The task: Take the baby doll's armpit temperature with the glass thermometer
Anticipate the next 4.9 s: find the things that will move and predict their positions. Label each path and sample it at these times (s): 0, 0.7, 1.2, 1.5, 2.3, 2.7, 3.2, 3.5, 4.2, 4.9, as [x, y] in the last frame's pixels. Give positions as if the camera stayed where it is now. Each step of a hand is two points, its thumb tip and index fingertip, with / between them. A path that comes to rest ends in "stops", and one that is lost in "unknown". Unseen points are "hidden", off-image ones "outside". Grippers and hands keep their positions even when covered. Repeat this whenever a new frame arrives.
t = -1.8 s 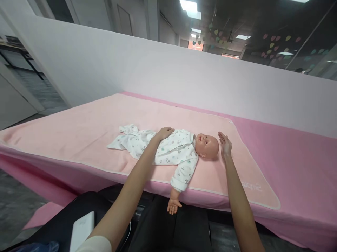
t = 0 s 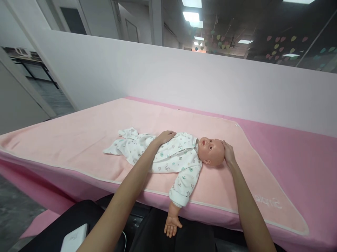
right hand: [225, 139]/[219, 139] [239, 142]/[233, 137] [221, 140]/[216, 141] [230, 140]/[226, 138] [221, 140]/[212, 142] [227, 139]/[224, 136] [221, 141]/[212, 141] [235, 139]/[232, 134] [222, 139]/[215, 140] [233, 138]/[227, 136]

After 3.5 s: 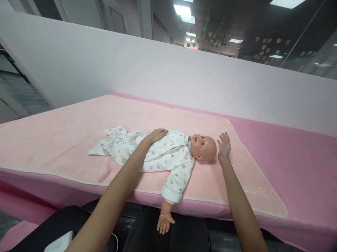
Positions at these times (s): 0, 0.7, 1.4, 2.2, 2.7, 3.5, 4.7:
left hand: [168, 131]/[168, 134] [168, 131]/[168, 133] [166, 132]/[168, 133] [168, 130]/[169, 127] [187, 145]/[184, 144] [171, 137]/[173, 135] [177, 132]/[178, 135]
right hand: [226, 136]/[223, 131] [213, 136]/[207, 137] [224, 135]/[218, 133] [212, 137]/[205, 139] [212, 137]/[202, 139] [212, 137]/[203, 140] [199, 130]/[195, 133]

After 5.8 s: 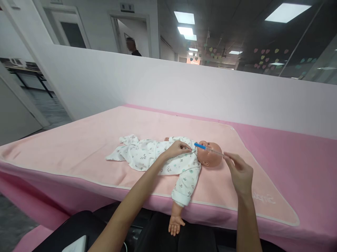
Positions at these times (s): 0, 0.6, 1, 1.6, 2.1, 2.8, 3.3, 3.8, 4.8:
glass thermometer with blue end: [209, 150] [220, 181] stops
left hand: [192, 151]/[192, 152] [196, 151]/[197, 148] [189, 145]/[190, 145] [189, 149]/[190, 147] [189, 149]/[191, 147] [189, 148]/[190, 149] [190, 150]/[190, 145] [186, 145]/[188, 144] [178, 157]/[181, 154]
right hand: [225, 158]/[224, 155] [231, 187]/[229, 185] [191, 155]/[187, 154] [193, 151]/[188, 147] [191, 151]/[188, 147] [191, 151]/[189, 146] [192, 150]/[189, 148] [192, 152]/[188, 148] [181, 156]/[179, 155]

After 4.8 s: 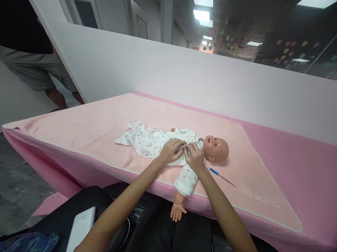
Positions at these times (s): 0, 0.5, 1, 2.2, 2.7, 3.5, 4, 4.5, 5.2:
left hand: [183, 148]/[186, 146] [184, 148]/[186, 145] [184, 147]/[185, 147] [182, 144]/[183, 146] [182, 144]/[183, 146] [170, 145]/[172, 144] [167, 143]/[173, 141] [170, 146]/[174, 145] [171, 150]/[174, 146]
right hand: [186, 148]/[184, 147] [187, 147]/[186, 147] [188, 146]/[186, 146] [186, 147]/[185, 146] [185, 147]/[185, 147] [175, 148]/[175, 149] [174, 148]/[175, 149] [175, 147]/[173, 145] [176, 146]/[173, 145]

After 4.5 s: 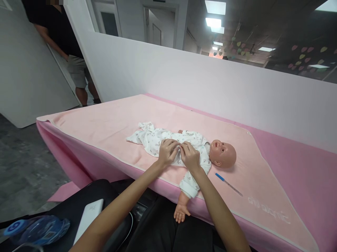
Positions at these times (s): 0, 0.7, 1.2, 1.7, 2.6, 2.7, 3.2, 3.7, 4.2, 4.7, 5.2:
left hand: [178, 147]/[181, 146] [178, 150]/[181, 147] [176, 149]/[179, 147] [176, 148]/[178, 148] [178, 147]/[179, 148] [178, 147]/[179, 148] [177, 147]/[180, 149] [176, 146]/[175, 147] [171, 141]/[170, 142] [180, 147]/[181, 146] [175, 143]/[176, 142]
right hand: [182, 148]/[180, 146] [183, 147]/[180, 146] [183, 147]/[180, 147] [182, 147]/[180, 145] [183, 146]/[181, 145] [184, 146]/[181, 145] [185, 146]/[181, 145] [185, 146]/[182, 144] [185, 145]/[182, 144] [186, 145]/[184, 145] [189, 143]/[190, 144]

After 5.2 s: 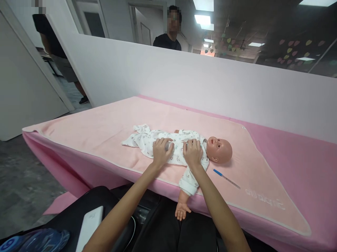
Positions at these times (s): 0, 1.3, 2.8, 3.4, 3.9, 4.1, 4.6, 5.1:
glass thermometer with blue end: [226, 178] [231, 176] [295, 156] [313, 137] outside [321, 163] [266, 160] [233, 171]
left hand: [172, 143]/[173, 142] [169, 146]/[173, 144] [178, 155]/[181, 157] [176, 155]/[183, 155] stops
right hand: [186, 142]/[187, 143] [237, 177]/[236, 178] [267, 143]/[272, 159] [313, 118]/[275, 133] [266, 137]/[252, 156] [238, 150]/[238, 167] [244, 149]/[234, 164] [237, 162]/[227, 172]

